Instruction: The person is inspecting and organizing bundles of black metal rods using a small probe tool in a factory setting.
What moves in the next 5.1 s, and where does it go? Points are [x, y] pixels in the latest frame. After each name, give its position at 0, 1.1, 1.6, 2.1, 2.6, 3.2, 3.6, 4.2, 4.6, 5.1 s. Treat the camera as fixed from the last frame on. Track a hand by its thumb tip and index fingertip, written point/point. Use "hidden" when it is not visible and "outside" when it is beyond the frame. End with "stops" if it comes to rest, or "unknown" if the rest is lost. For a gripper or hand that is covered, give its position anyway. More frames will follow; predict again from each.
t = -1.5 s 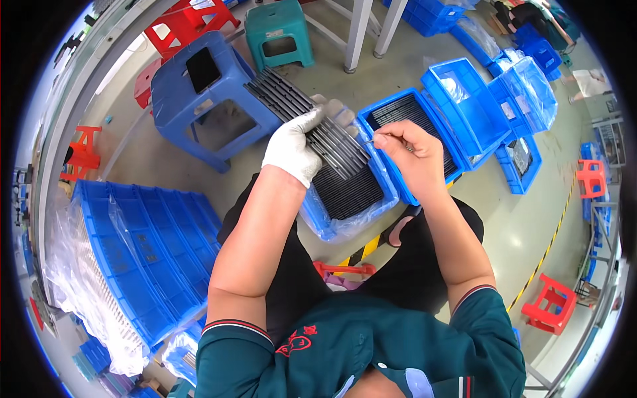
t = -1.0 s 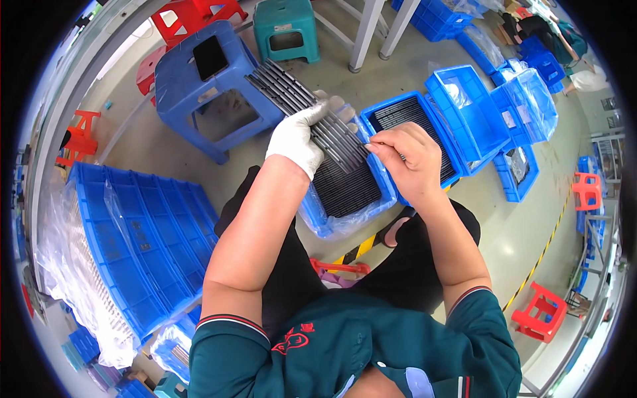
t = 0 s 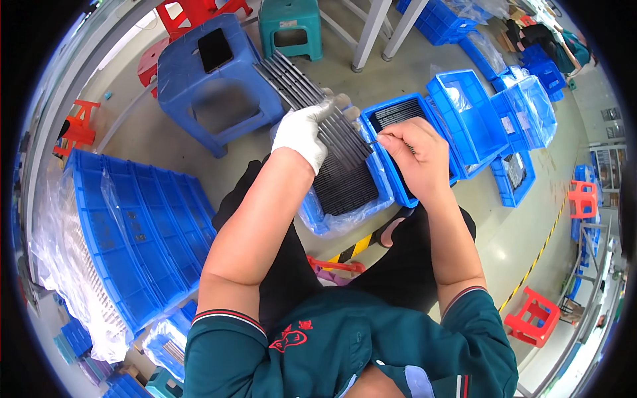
small metal probe pin: [375, 140] [362, 150] [359, 146] [353, 150] [361, 144] [355, 145] [343, 159] [366, 139] [363, 139] [361, 140]
left hand: [326, 99]/[329, 93] [332, 101]/[337, 95] [324, 99]/[329, 93] [325, 99]/[329, 93] [330, 95]/[332, 87] [323, 95]/[324, 87] [323, 95]/[323, 88] [325, 93]/[328, 84] stops
right hand: [382, 137]/[386, 134] [371, 148]/[382, 146] [366, 147]/[376, 145] [359, 153]/[363, 148] [369, 144]/[373, 142] [361, 146]/[366, 143] [354, 156]/[352, 151] [368, 142]/[372, 138] stops

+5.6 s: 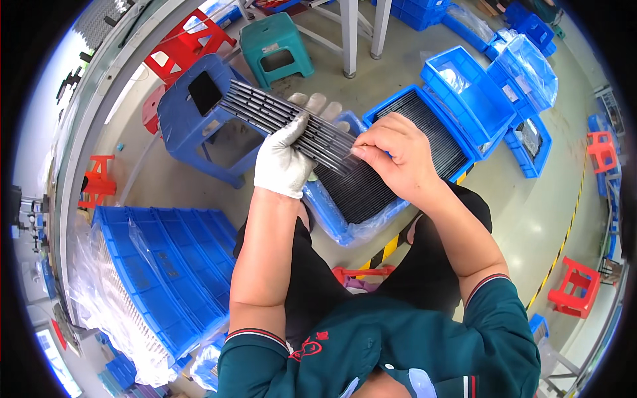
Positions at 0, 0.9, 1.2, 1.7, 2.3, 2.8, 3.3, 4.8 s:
small metal probe pin: [350, 153] [345, 158] [341, 164] [348, 157] [346, 154] [339, 162] [340, 169] [343, 164]
left hand: [302, 119]/[301, 97] [303, 125]/[301, 97] [309, 126]/[304, 98] [307, 122]/[307, 103] [307, 132]/[301, 98] [308, 128]/[304, 100] [316, 129]/[309, 102] [320, 129]/[310, 114]
right hand: [359, 151]/[364, 146] [353, 151]/[356, 146] [352, 164]/[355, 159] [359, 157]/[365, 154] [355, 150]/[359, 144] [351, 163]/[355, 157] [351, 167]/[357, 161] [350, 163]/[352, 157]

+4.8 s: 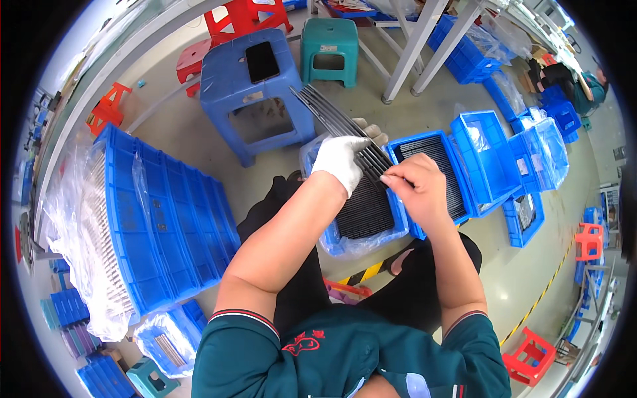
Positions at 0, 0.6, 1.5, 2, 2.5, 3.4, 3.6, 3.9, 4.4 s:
bundle of black metal rods: [344, 134] [355, 139] [346, 195] [340, 181] hidden hidden hidden hidden hidden
small metal probe pin: [380, 178] [385, 188] [479, 206] [475, 207] [468, 206] [462, 204] [460, 205] [463, 209] [450, 268]
left hand: [365, 139]/[361, 123] [371, 143]/[373, 133] [333, 202]/[327, 195] [349, 175]/[346, 172] [354, 187]/[354, 175] [349, 175]/[347, 168] [354, 182]/[348, 168] [362, 188]/[355, 178] [403, 177]/[403, 166]
right hand: [386, 180]/[391, 175] [394, 188]/[400, 184] [483, 212]/[491, 206] [472, 211]/[483, 205] [465, 210]/[478, 205] [458, 211]/[470, 202] [456, 212]/[468, 202] [464, 218]/[471, 206] [454, 280]/[459, 271]

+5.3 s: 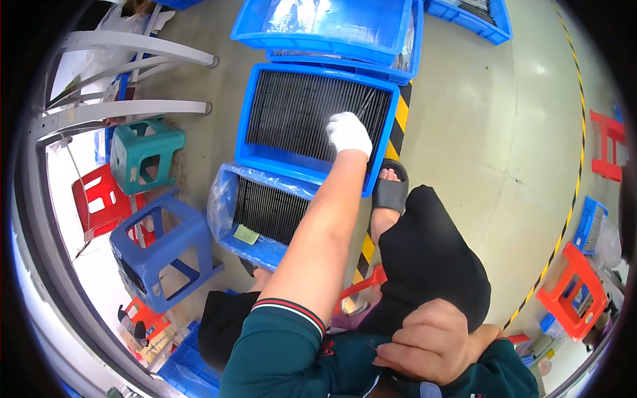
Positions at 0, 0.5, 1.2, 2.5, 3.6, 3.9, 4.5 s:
bundle of black metal rods: [353, 117] [345, 118] [336, 151] [206, 308] [176, 340] [158, 319] [164, 325]
small metal probe pin: [374, 348] [375, 347] [358, 360] [263, 307] [191, 327] [160, 325] [184, 321]
left hand: [353, 131]/[339, 122] [346, 122]/[339, 120] [342, 154]/[351, 143] [196, 309]/[185, 286] [168, 340]/[161, 323] [145, 317]/[136, 303] [156, 323]/[146, 309]
right hand: [387, 361]/[385, 348] [392, 358]/[385, 348] [371, 370]/[369, 362] [279, 312]/[275, 301] [191, 330]/[190, 321] [157, 325]/[156, 317] [179, 321]/[178, 313]

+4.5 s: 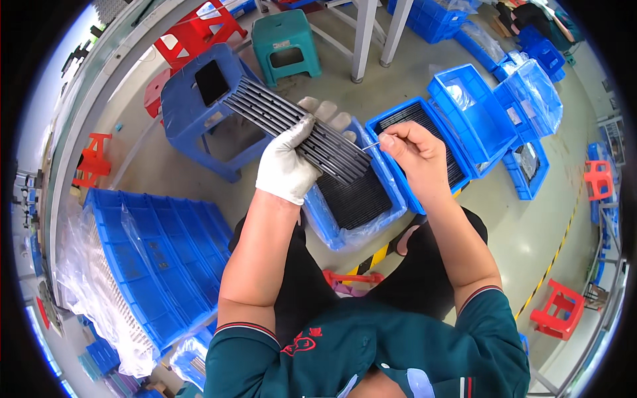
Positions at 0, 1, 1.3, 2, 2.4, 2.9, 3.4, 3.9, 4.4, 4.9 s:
right hand: [382, 141]/[382, 138] [378, 145]/[373, 133] [376, 144]/[372, 135] [364, 154]/[362, 153] [360, 161]/[363, 165] [359, 162]/[367, 166] [359, 167]/[371, 169] [358, 165]/[369, 171] [358, 163]/[363, 175] [354, 166]/[359, 174]

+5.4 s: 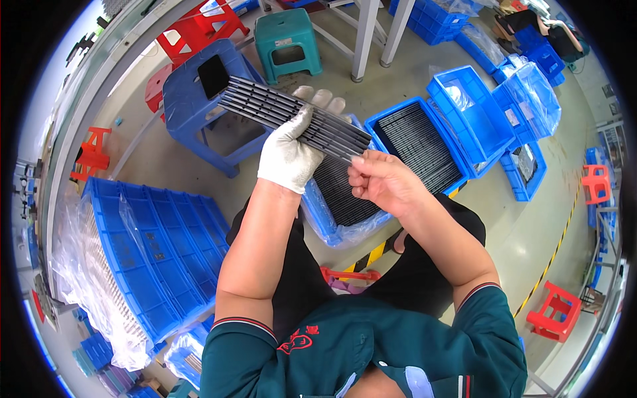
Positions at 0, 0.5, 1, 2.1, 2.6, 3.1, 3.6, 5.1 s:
bundle of black metal rods: [289, 119] [285, 119] [303, 124] [310, 130] stops
small metal probe pin: hidden hidden [372, 148] [357, 159] [361, 155] [353, 164] [353, 161] [348, 165]
right hand: [355, 159]/[367, 165] [374, 153]/[366, 146] [380, 142]/[373, 136] [363, 157]/[367, 152] [368, 152]/[372, 148] [360, 164]/[363, 160] [360, 160]/[366, 156] [357, 164]/[361, 161]

